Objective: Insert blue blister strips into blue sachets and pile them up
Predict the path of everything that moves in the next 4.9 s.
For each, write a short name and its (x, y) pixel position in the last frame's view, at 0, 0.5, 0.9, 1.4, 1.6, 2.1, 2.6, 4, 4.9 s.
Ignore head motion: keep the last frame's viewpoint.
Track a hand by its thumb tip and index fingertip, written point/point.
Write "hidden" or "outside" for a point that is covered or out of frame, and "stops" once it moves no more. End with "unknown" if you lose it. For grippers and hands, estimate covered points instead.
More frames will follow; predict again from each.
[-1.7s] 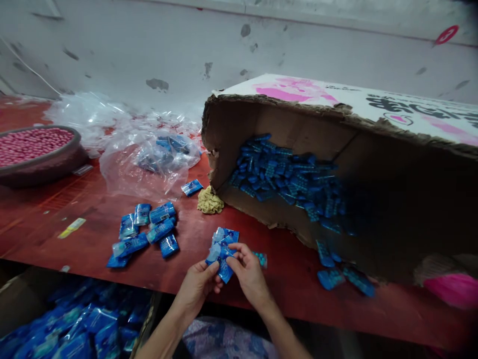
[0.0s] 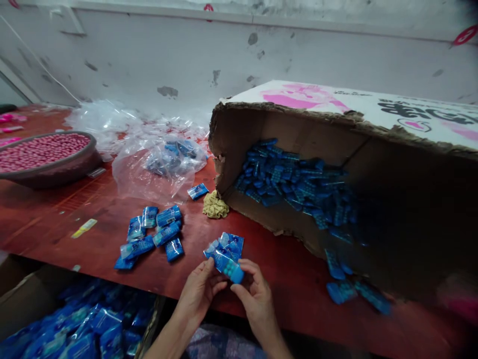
blue sachet: (223, 262) (226, 273) (228, 274) (197, 253) (162, 241) (162, 241) hidden (139, 241) (139, 241)
blue blister strip: (233, 270) (229, 283) hidden hidden hidden hidden hidden hidden hidden
blue sachet: hidden hidden hidden hidden (223, 259) (223, 251) (222, 253) (225, 258) (239, 265)
left hand: (218, 260)/(218, 265) (222, 266)/(228, 266) (226, 272)/(232, 271) (191, 252)/(202, 253) (155, 245)/(176, 238) (162, 235)/(174, 232) unknown
right hand: (235, 286)/(238, 270) (232, 289)/(242, 251) (237, 289)/(238, 250) (232, 274)/(231, 251) (234, 261)/(230, 248) (234, 252)/(233, 254) (236, 253)/(233, 246) (235, 253)/(235, 261) (270, 262)/(267, 271)

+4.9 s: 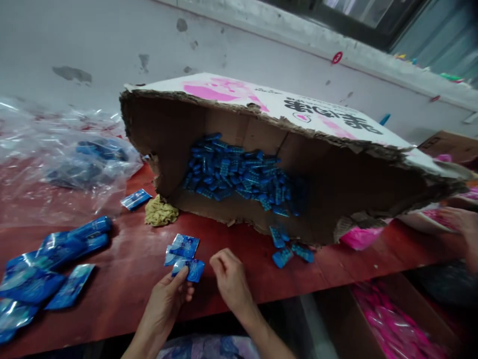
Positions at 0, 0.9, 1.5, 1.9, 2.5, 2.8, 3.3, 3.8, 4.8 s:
blue sachet: (190, 269) (174, 269) (174, 273) (179, 274) (175, 283) (178, 289) (180, 281) (81, 269) (87, 264)
blue blister strip: (282, 257) (216, 266) (195, 281) (202, 280) (181, 295) hidden hidden hidden hidden
left hand: (191, 269)/(187, 276) (173, 270)/(173, 277) (172, 269)/(173, 278) (175, 271)/(181, 273) (172, 278)/(182, 270) (176, 288)/(186, 281) (183, 282)/(191, 278) (101, 284)/(123, 272) (112, 264)/(109, 260)
right hand: (220, 255)/(219, 264) (216, 264)/(216, 252) (193, 279)/(188, 266) (193, 281)/(194, 263) (186, 312)/(186, 260) (190, 314)/(184, 256) (194, 295)/(188, 257) (193, 253)/(191, 252) (192, 248)/(191, 249)

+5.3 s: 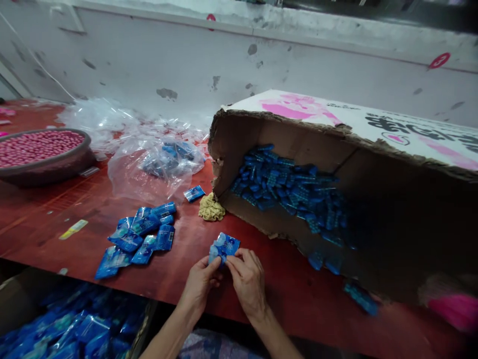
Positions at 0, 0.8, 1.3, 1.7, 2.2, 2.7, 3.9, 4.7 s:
blue sachet: (218, 255) (222, 262) (230, 271) (227, 268) (223, 266) (223, 265) (222, 275) (223, 274)
blue blister strip: (316, 260) (316, 260) (296, 262) (281, 263) (252, 270) (244, 277) (226, 290) hidden
left hand: (222, 259)/(221, 257) (230, 261)/(228, 265) (231, 267)/(228, 274) (226, 269)/(224, 272) (218, 264)/(218, 271) (218, 260)/(219, 269) (219, 265)/(229, 261) (223, 265)/(229, 266)
right hand: (232, 259)/(226, 257) (232, 258)/(230, 268) (298, 254)/(299, 252) (286, 272)/(279, 258) (257, 267)/(254, 260) (248, 276)/(243, 267) (231, 289)/(236, 255) (235, 277)/(236, 255)

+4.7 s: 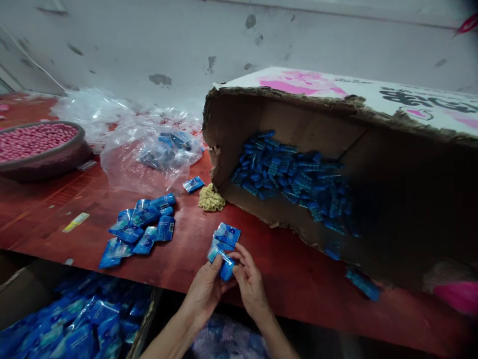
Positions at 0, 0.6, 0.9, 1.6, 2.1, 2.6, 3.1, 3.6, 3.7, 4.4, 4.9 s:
blue sachet: (223, 263) (177, 240) (147, 232) stops
blue sachet: hidden (219, 241) (222, 243) (219, 254) (223, 255) (239, 261) (229, 258) (224, 258) (224, 257) (224, 262) (221, 260)
blue blister strip: (363, 284) (363, 284) (363, 284) (363, 284) (363, 284) (321, 274) (278, 264) (247, 269) (246, 271) stops
left hand: (222, 255)/(228, 256) (176, 245)/(186, 242) (171, 245)/(182, 240) (220, 250)/(221, 250) (228, 252)/(225, 254) (236, 264)/(232, 261) (224, 257)/(225, 263) (220, 255)/(224, 261) (220, 255)/(224, 261) (217, 257)/(221, 259) (216, 256)/(219, 257)
right hand: (234, 266)/(235, 245) (221, 260)/(219, 244) (236, 236)/(233, 235) (226, 250)/(223, 249) (233, 252)/(229, 260) (338, 266)/(338, 260) (274, 268)/(276, 260) (244, 278)/(242, 264) stops

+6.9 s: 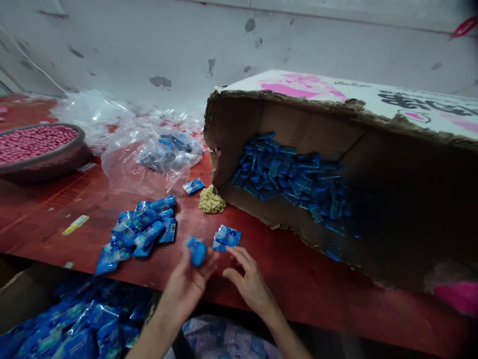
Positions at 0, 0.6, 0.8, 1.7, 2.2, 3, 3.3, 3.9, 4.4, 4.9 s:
blue sachet: (196, 250) (147, 259) stops
blue sachet: hidden (222, 245) (221, 246) (220, 244) (223, 248) (253, 263) (249, 260) (235, 253) (232, 256) (233, 258)
blue blister strip: hidden (333, 251) (333, 251) (333, 251) (333, 251) (333, 251) (333, 241) (258, 264) (250, 268) (245, 266)
left hand: (189, 248)/(200, 245) (213, 253)/(217, 249) (189, 240)/(189, 235) (212, 248)/(212, 244) (223, 250)/(224, 250) unknown
right hand: (226, 268)/(225, 247) (236, 240)/(233, 242) (236, 240)/(232, 244) (235, 238)/(232, 242) (227, 253)/(226, 244) (253, 251)/(252, 263) (330, 243)/(338, 241) (268, 264)/(264, 251) (254, 268)/(248, 256) (241, 268)/(241, 263)

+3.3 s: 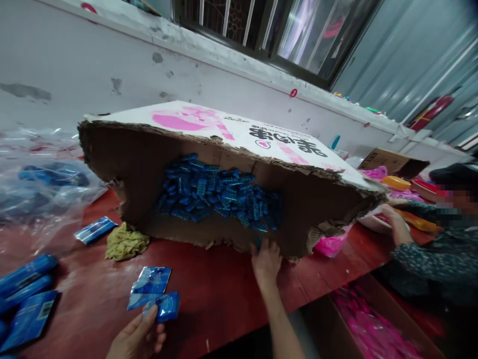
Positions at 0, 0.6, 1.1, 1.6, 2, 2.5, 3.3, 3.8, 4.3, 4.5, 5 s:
blue sachet: (163, 307) (144, 308) (133, 315) (133, 318) (114, 335) (112, 347) outside stops
blue blister strip: (258, 242) (189, 301) (177, 312) (173, 313) (151, 340) hidden hidden hidden hidden hidden hidden
left hand: (162, 309)/(158, 315) (148, 308)/(148, 320) (139, 312)/(142, 323) (142, 309)/(147, 309) (132, 321)/(145, 309) (139, 330)/(151, 321) outside/(35, 325) (119, 309)/(126, 302) (139, 303)/(141, 284) (137, 305)/(140, 287) (136, 309)/(138, 290)
right hand: (254, 245)/(259, 241) (195, 296)/(192, 283) (178, 311)/(171, 299) (164, 320)/(164, 312) (147, 350)/(157, 293) (151, 356)/(151, 296) (153, 305)/(147, 292) (162, 281)/(160, 282) (160, 285)/(156, 291) (158, 289)/(155, 295) (158, 290)/(154, 299)

